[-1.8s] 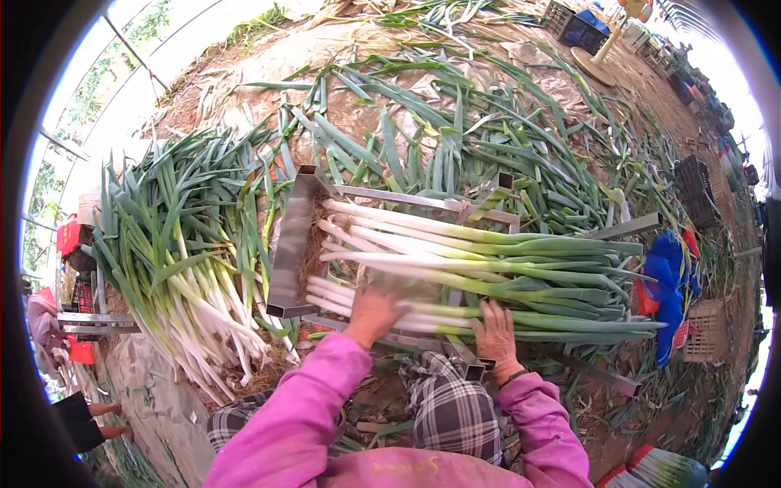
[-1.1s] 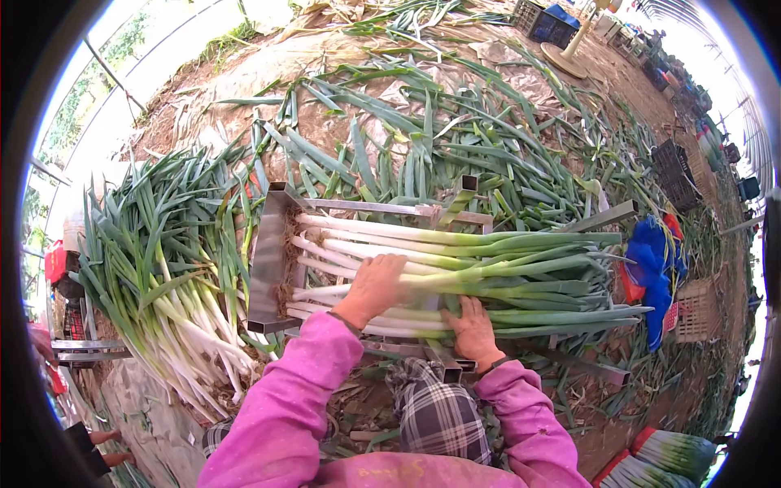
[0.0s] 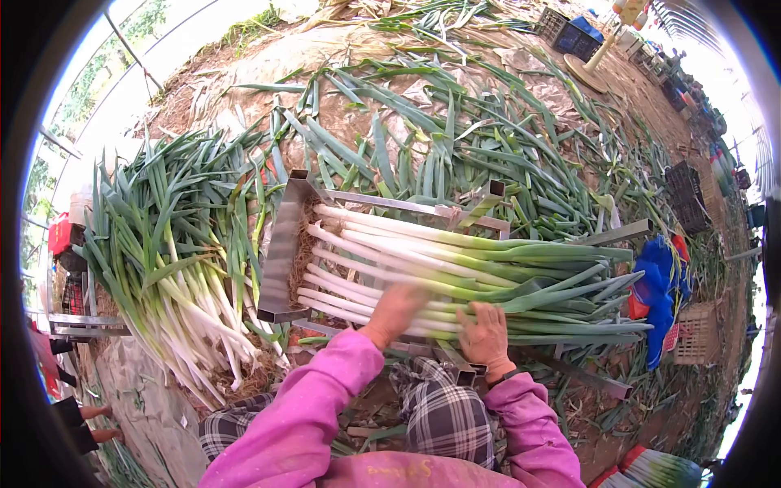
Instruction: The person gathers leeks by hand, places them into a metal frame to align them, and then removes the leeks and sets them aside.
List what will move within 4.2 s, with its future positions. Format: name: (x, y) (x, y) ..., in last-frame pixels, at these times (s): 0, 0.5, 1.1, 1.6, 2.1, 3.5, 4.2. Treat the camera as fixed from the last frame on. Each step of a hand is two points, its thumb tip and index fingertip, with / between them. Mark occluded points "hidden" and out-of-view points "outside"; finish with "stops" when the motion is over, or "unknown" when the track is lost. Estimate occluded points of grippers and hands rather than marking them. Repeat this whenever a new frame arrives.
left hand: (418, 307)/(430, 294) (384, 301)/(386, 288) (383, 294)/(382, 278) (408, 265)/(412, 262) (377, 275)/(373, 257) (388, 241)/(380, 215) (371, 257)/(357, 226)
right hand: (463, 332)/(460, 311) (468, 313)/(476, 296) (471, 305)/(480, 285) (468, 305)/(477, 287) (468, 305)/(477, 288) (469, 258)/(478, 235) (445, 275)/(467, 243)

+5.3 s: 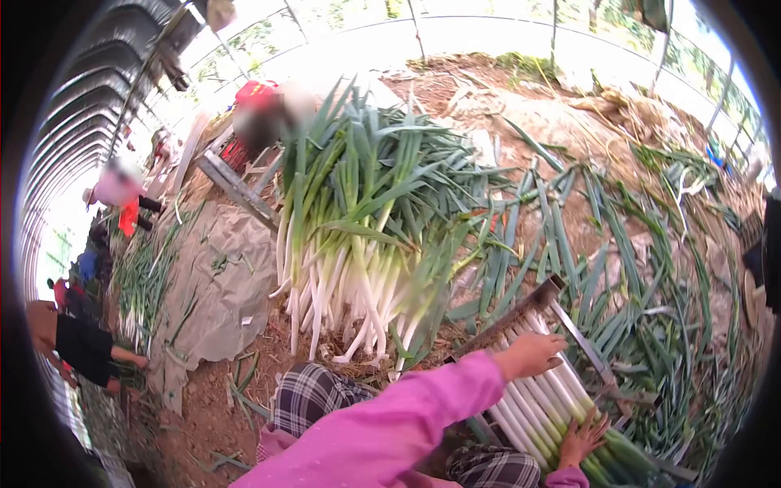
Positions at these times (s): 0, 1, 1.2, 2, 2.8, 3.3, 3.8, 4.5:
leek: hidden (298, 220) (309, 202) (602, 426) (612, 423) (611, 403) (606, 403) (597, 395)
left hand: (555, 360)/(564, 342) (299, 255)/(301, 249) (307, 244)/(312, 229) (593, 425)/(609, 419) (601, 419)/(614, 409) (596, 393)/(611, 384) (589, 393)/(602, 378) (568, 368)/(577, 344)

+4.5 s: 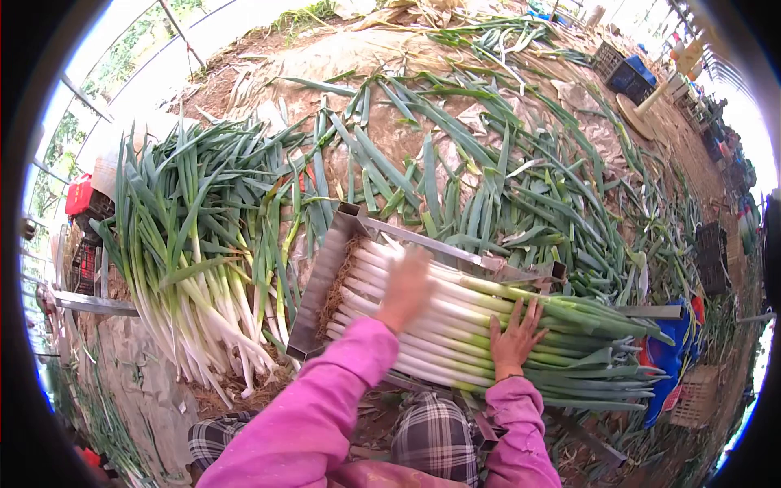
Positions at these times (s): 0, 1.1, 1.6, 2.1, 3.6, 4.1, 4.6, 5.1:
leek: hidden hidden hidden hidden (502, 285) (506, 291) (508, 291) (486, 287)

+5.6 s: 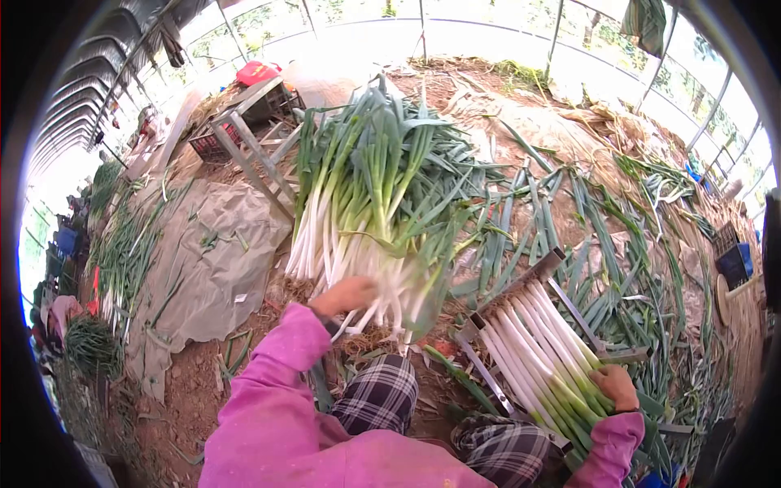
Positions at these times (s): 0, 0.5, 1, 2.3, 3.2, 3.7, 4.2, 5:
bunch of leeks: hidden (380, 229) (388, 250) (417, 261) (407, 269) (404, 281) (406, 283) (332, 385)
left hand: (386, 295)/(388, 286) (367, 261)/(369, 259) (335, 333)/(333, 327) (385, 311)/(380, 296) (377, 327)/(377, 316) (340, 286)/(330, 278) (341, 263)/(330, 255) (315, 456)/(311, 405)
right hand: (590, 376)/(597, 370) (416, 315)/(426, 300) (396, 297)/(408, 295) (393, 302)/(382, 309) (381, 299)/(368, 298) (390, 303)/(382, 302) (395, 316)/(386, 314) (324, 391)/(286, 391)

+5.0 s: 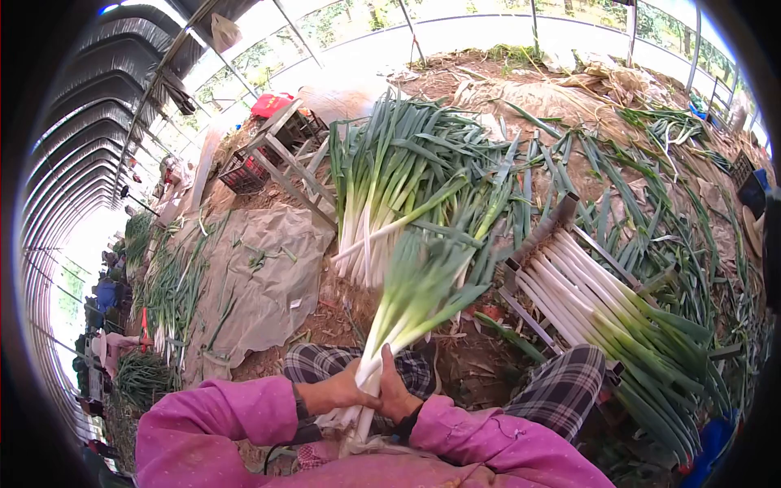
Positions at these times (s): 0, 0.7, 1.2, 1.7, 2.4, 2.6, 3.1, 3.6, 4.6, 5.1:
bunch of leeks: (393, 323) (364, 358) (675, 319) (623, 325) (621, 327) (614, 320) stops
left hand: (381, 402)/(375, 359) outside/(261, 440) (623, 267)/(636, 263) (567, 270)/(580, 256) (571, 310)/(577, 307) (549, 320)/(562, 310) (590, 307)/(598, 303) (598, 329)/(598, 328) (569, 260)/(574, 259) (378, 236)/(365, 219)
right hand: (386, 343)/(351, 352) (535, 319)/(464, 269) (715, 398)/(717, 356) (651, 369)/(632, 386) (624, 383)/(631, 365) (610, 392)/(619, 372) (630, 379)/(638, 362) (621, 363)/(625, 362) (637, 355)/(652, 333) (644, 326)/(655, 301)

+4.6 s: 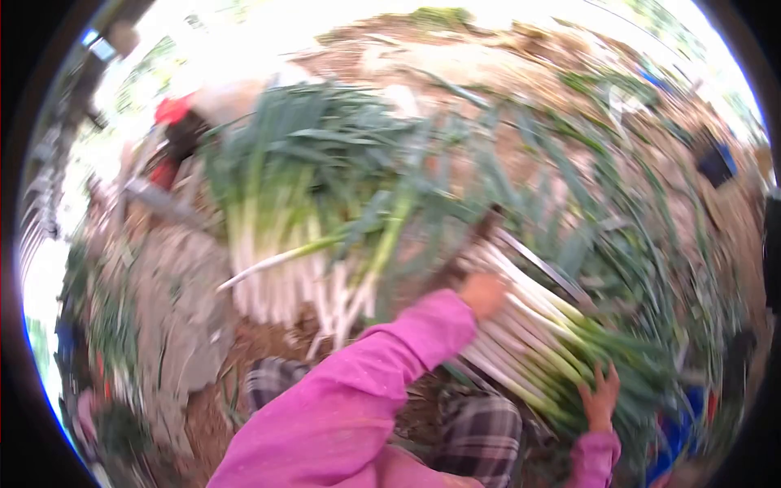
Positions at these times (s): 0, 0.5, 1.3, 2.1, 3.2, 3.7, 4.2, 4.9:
small bunch of leeks: hidden (281, 246) (279, 245) (210, 244) hidden (570, 338) (547, 318) (547, 318)
left hand: (491, 293)/(498, 288) (264, 272)/(247, 254) (276, 286)/(261, 276) (165, 261)/(166, 258) unknown
right hand: (581, 388)/(601, 362) (590, 369)/(606, 338) (378, 369)/(365, 337) (360, 410)/(360, 384) unknown

